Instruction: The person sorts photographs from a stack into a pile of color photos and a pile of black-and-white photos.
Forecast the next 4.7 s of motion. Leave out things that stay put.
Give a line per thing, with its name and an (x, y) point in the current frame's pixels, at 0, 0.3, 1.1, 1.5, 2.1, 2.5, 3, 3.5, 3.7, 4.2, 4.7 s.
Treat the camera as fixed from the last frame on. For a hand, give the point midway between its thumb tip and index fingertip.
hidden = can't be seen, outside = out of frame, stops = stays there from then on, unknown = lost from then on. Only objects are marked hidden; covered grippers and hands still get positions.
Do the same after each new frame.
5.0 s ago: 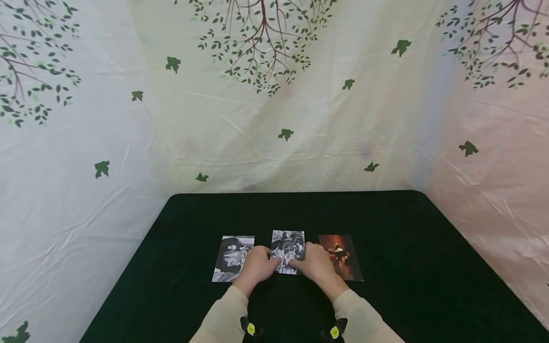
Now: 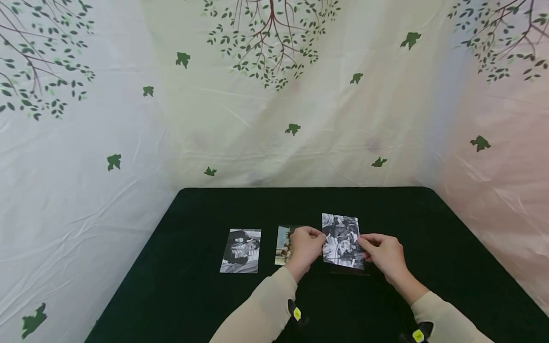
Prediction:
black-and-white photo of a busy scene: (342, 241) (349, 242) (302, 234) (273, 238) (249, 242) (246, 243) (243, 246) (243, 249) stops
left hand: (324, 236) (331, 239) (285, 232) (257, 235) (233, 241) (231, 241) (228, 244) (228, 247) stops
right hand: (360, 237) (366, 239) (319, 231) (290, 236) (265, 240) (262, 241) (258, 245) (259, 248) stops

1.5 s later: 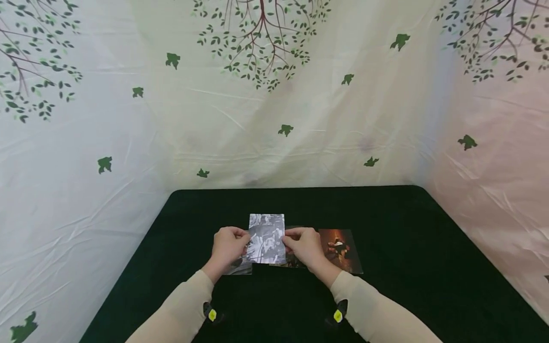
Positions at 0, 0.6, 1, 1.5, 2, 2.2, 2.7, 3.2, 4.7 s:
black-and-white photo of a busy scene: (267, 238) (243, 243) (239, 244) (237, 247) stops
color photo of an outdoor scene with sky and trees: (288, 243) (288, 243) (288, 243) (288, 243) (288, 243) (288, 243) (288, 243) (288, 243) (300, 241)
left hand: (250, 236) (226, 242) (224, 243) (221, 246) (221, 249) (222, 251) (222, 252) (222, 253) (271, 245)
right hand: (283, 236) (259, 241) (255, 242) (252, 246) (252, 249) (252, 250) (251, 253) (252, 251) (298, 252)

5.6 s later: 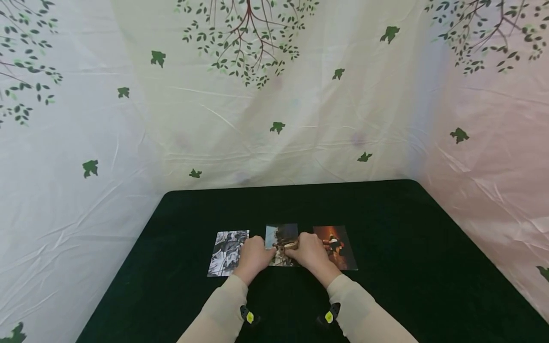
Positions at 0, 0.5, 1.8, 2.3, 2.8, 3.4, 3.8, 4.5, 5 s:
color photo of an outdoor scene with sky and trees: (281, 245) (281, 244) (283, 242) (283, 240) (282, 238) (284, 229) (293, 229) (325, 232) (336, 236)
left hand: (272, 251) (271, 248) (272, 247) (271, 244) (267, 237) (268, 226) (277, 227) (309, 229) (319, 234)
right hand: (292, 250) (293, 249) (295, 244) (297, 240) (299, 232) (300, 226) (310, 225) (343, 227) (352, 233)

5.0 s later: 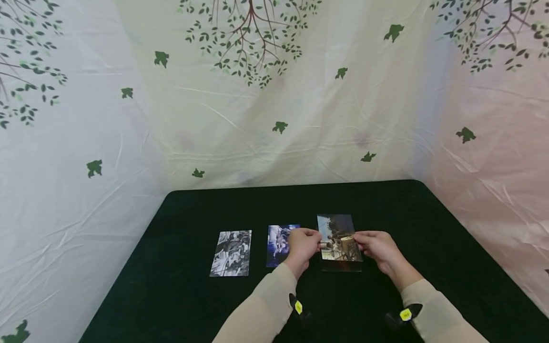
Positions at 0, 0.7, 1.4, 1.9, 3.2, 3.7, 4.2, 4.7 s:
color photo of an outdoor scene with sky and trees: (339, 237) (338, 244) (336, 247) (333, 249) (330, 251) (320, 250) stops
left hand: (322, 235) (321, 247) (322, 246) (319, 249) (321, 245) (291, 237) (270, 238) (270, 242)
right hand: (355, 234) (355, 242) (354, 245) (353, 246) (354, 245) (341, 237) (300, 245) (298, 247)

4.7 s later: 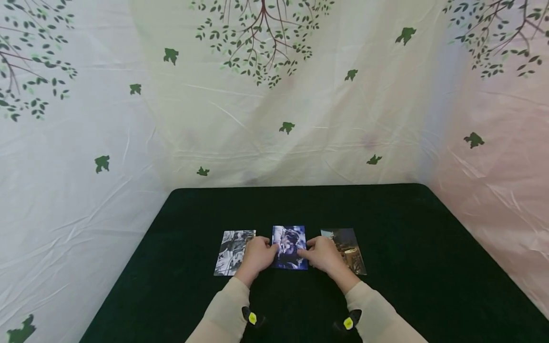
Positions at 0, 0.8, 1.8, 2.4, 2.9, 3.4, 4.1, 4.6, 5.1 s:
blue and purple photo: (289, 247) (289, 242) (291, 240) (300, 239) (323, 240) (333, 242) (342, 245) (342, 248) (342, 251)
left hand: (275, 243) (272, 237) (273, 235) (283, 235) (305, 234) (314, 237) (323, 241) (325, 243) (324, 247)
right hand: (303, 248) (306, 240) (308, 237) (318, 235) (340, 235) (351, 237) (360, 240) (360, 243) (359, 248)

